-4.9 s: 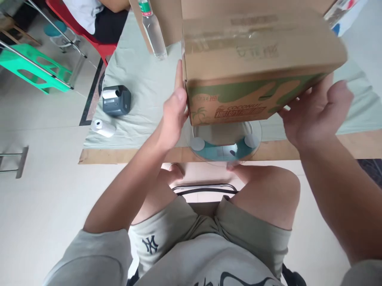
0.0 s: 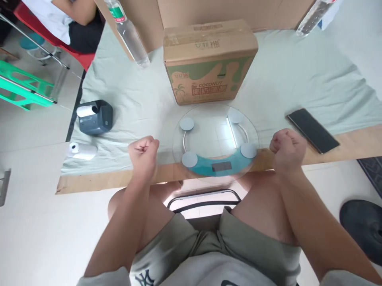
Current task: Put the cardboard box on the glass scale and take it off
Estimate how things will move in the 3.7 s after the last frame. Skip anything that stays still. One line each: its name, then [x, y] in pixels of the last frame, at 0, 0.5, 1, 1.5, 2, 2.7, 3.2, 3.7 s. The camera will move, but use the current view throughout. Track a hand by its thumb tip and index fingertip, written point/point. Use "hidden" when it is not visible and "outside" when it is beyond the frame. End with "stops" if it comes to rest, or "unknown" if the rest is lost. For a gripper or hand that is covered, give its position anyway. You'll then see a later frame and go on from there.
left hand: [157, 143]/[144, 155] [169, 157]/[157, 163] [170, 156]/[157, 162] [170, 157]/[158, 162] [170, 157]/[158, 162] [165, 151]/[151, 160] [169, 62]/[169, 57] [167, 61]/[175, 49]
right hand: [275, 132]/[276, 141] [263, 141]/[262, 146] [264, 140]/[264, 136] [262, 138]/[267, 134] [261, 139]/[267, 134] [272, 137]/[275, 131] [255, 65]/[242, 54] [262, 41]/[243, 43]

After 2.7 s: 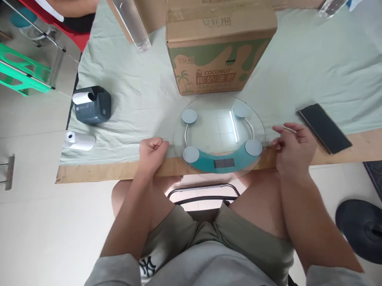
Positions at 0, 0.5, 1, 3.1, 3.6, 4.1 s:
brown and green cardboard box: [218, 45] [216, 51] [216, 34] [246, 106] stops
left hand: [165, 144]/[150, 153] [170, 42]/[171, 36] [168, 35]/[178, 24] unknown
right hand: [281, 134]/[285, 127] [270, 49]/[256, 36] [284, 16]/[259, 20] [291, 125]/[277, 130] [286, 128]/[279, 142] [306, 127]/[285, 128]

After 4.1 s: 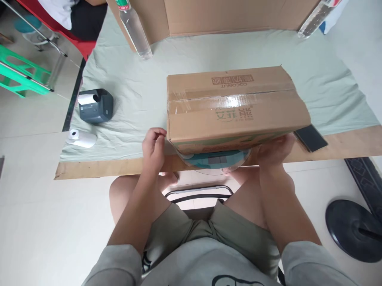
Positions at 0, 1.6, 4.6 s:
brown and green cardboard box: [233, 109] [233, 109] [245, 89]
left hand: [165, 134]/[167, 136] [173, 60]/[164, 47] [193, 151]/[201, 112]
right hand: [284, 126]/[267, 127] [272, 58]/[264, 55] [328, 104]/[281, 100]

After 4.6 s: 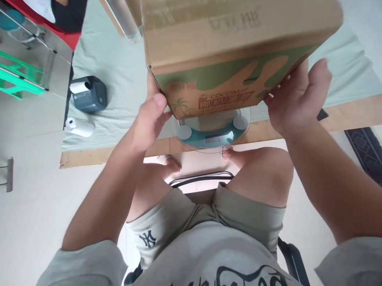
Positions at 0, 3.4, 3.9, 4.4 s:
brown and green cardboard box: [233, 49] [228, 5] [196, 23] [197, 16]
left hand: [174, 99]/[188, 78] [160, 83]/[168, 61] [163, 24]/[164, 28] unknown
right hand: [318, 51]/[273, 61] [299, 60]/[264, 75] [225, 28]/[225, 28] [238, 32]/[237, 30]

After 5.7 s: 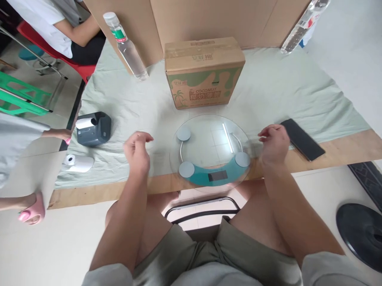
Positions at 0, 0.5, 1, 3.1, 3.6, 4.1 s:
brown and green cardboard box: [204, 71] [205, 69] [212, 66] [232, 130] [232, 129] [211, 70]
right hand: [268, 129]/[267, 133] [237, 70]/[234, 68] [256, 68]/[245, 66] [279, 164]/[266, 155] [286, 160]/[272, 145] [253, 63]/[243, 58]

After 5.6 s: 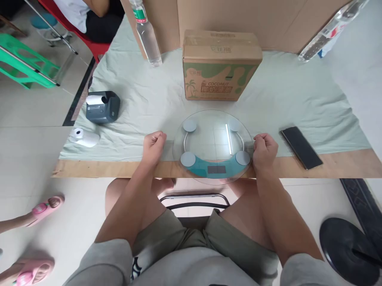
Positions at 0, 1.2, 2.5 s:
brown and green cardboard box: [220, 65] [219, 64] [242, 138]
right hand: [257, 138]/[254, 141] [238, 84]/[244, 65] [275, 165]/[279, 149]

